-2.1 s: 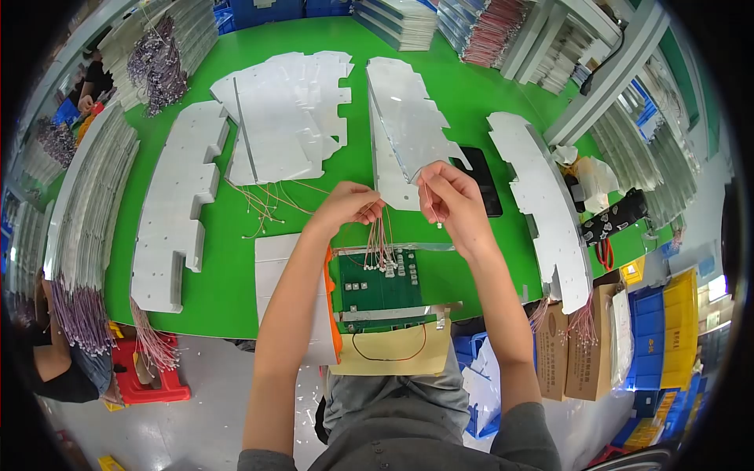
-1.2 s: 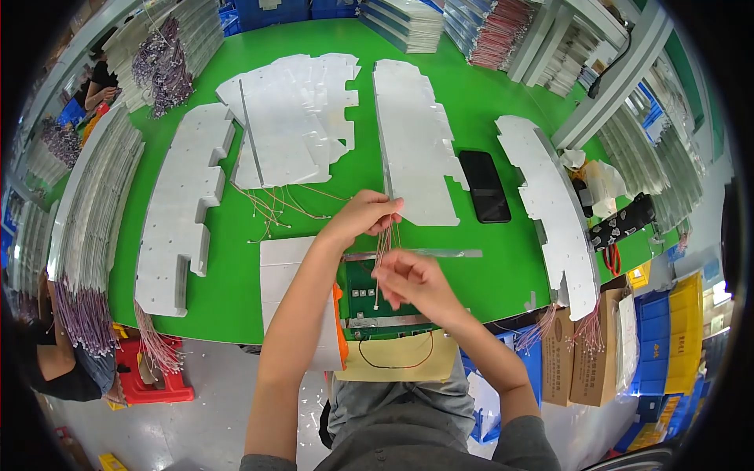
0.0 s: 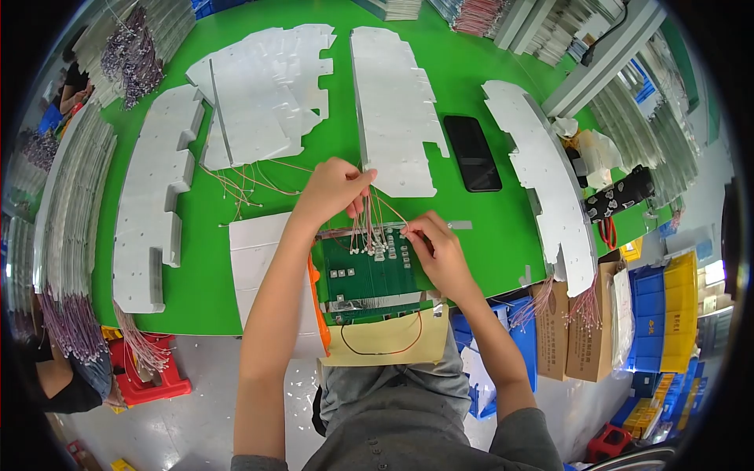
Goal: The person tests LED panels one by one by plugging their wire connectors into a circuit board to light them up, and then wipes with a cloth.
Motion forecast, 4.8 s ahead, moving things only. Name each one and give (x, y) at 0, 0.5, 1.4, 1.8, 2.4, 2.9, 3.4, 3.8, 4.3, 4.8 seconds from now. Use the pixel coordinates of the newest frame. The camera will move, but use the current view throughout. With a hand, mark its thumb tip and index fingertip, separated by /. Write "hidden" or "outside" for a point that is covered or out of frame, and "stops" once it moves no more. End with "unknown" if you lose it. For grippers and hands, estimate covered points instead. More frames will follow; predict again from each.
left hand: (377, 177)/(366, 199) (374, 183)/(370, 192) (368, 181)/(360, 194) (363, 188)/(357, 199) (357, 167)/(352, 181) (357, 152)/(352, 167) (342, 154)/(352, 134) unknown
right hand: (413, 236)/(409, 234) (414, 239)/(412, 233) (411, 236)/(420, 226) (413, 238)/(420, 226) (411, 241)/(414, 233) (410, 238)/(409, 231) (410, 237)/(407, 235) (410, 234)/(408, 234) (438, 269)/(437, 259) unknown

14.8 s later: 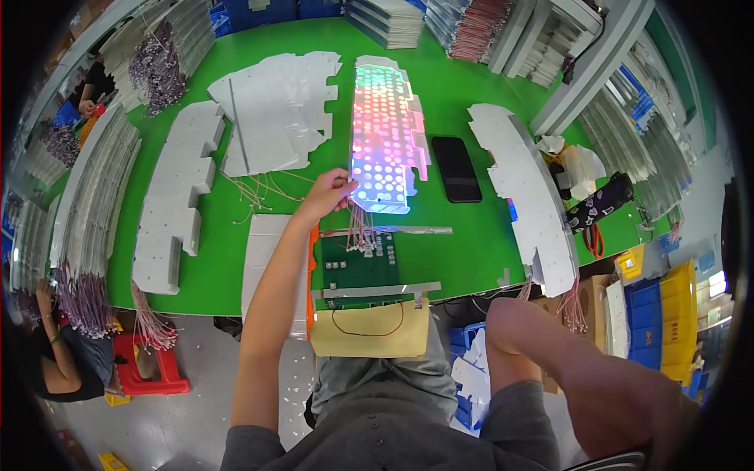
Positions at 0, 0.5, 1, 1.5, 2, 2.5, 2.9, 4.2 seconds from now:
white LED panel with wire: (386, 132) (386, 132) (386, 132) (386, 132) (383, 125) (314, 71) (293, 114) (293, 114)
left hand: (354, 185)/(353, 184) (355, 183)/(354, 185) (355, 183)/(354, 187) (345, 176)/(350, 187) (351, 178)/(347, 169) (299, 157)/(288, 146) (312, 163)/(310, 150) (355, 180)/(351, 189)

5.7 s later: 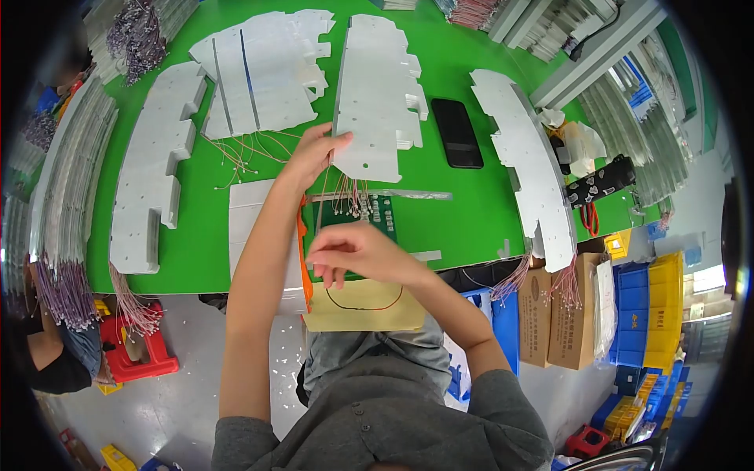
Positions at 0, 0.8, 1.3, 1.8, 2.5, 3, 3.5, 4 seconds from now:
white LED panel with wire: (376, 98) (379, 97) (379, 97) (378, 96) (376, 99) (373, 42) (361, 57) (306, 62)
left hand: (347, 133)/(352, 134) (339, 132)/(345, 141) (338, 130)/(344, 140) (338, 130)/(345, 142) (339, 132)/(345, 141) (334, 125)/(335, 114) (326, 125)/(324, 110) (275, 112)/(258, 92)
right hand: (320, 252)/(319, 260) (393, 200)/(396, 201) (393, 200)/(395, 200) (393, 203)/(392, 193) (393, 207)/(392, 199) (392, 204)/(394, 199) (392, 204)/(393, 200) (389, 180)/(391, 178)

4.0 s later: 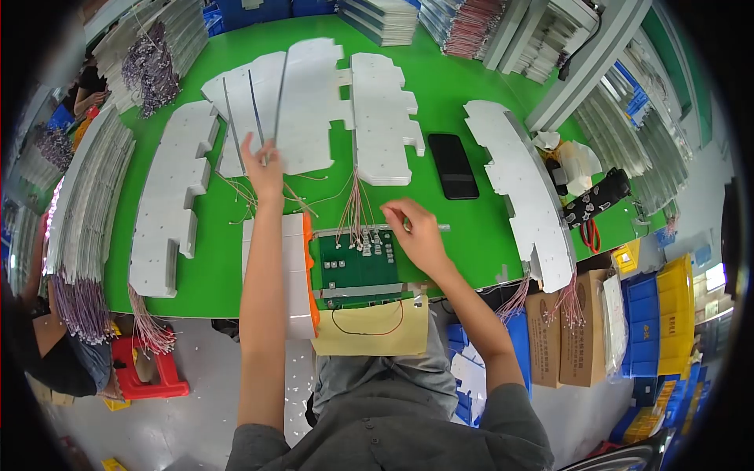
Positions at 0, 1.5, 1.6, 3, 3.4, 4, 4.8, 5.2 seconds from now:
white LED panel with wire: (309, 106) (288, 118) (288, 118) (288, 118) (288, 118) (288, 118) hidden hidden
white LED panel with wire: (384, 117) (384, 117) (384, 117) (381, 137) (376, 84) (371, 129) (280, 118) (280, 118)
left hand: (283, 154)/(267, 135) (354, 172)/(356, 177) (355, 169)/(357, 175) (352, 176)/(356, 172) (344, 170)/(345, 161) (345, 172)/(345, 163) (344, 177)/(339, 170) (355, 178)/(348, 182)
right hand: (387, 215)/(389, 213) (346, 202)/(346, 214) (343, 213)/(343, 224) (393, 238)/(391, 233) (391, 235)/(392, 232) (391, 237)/(392, 235) (391, 232)/(389, 228) (389, 233)/(387, 229)

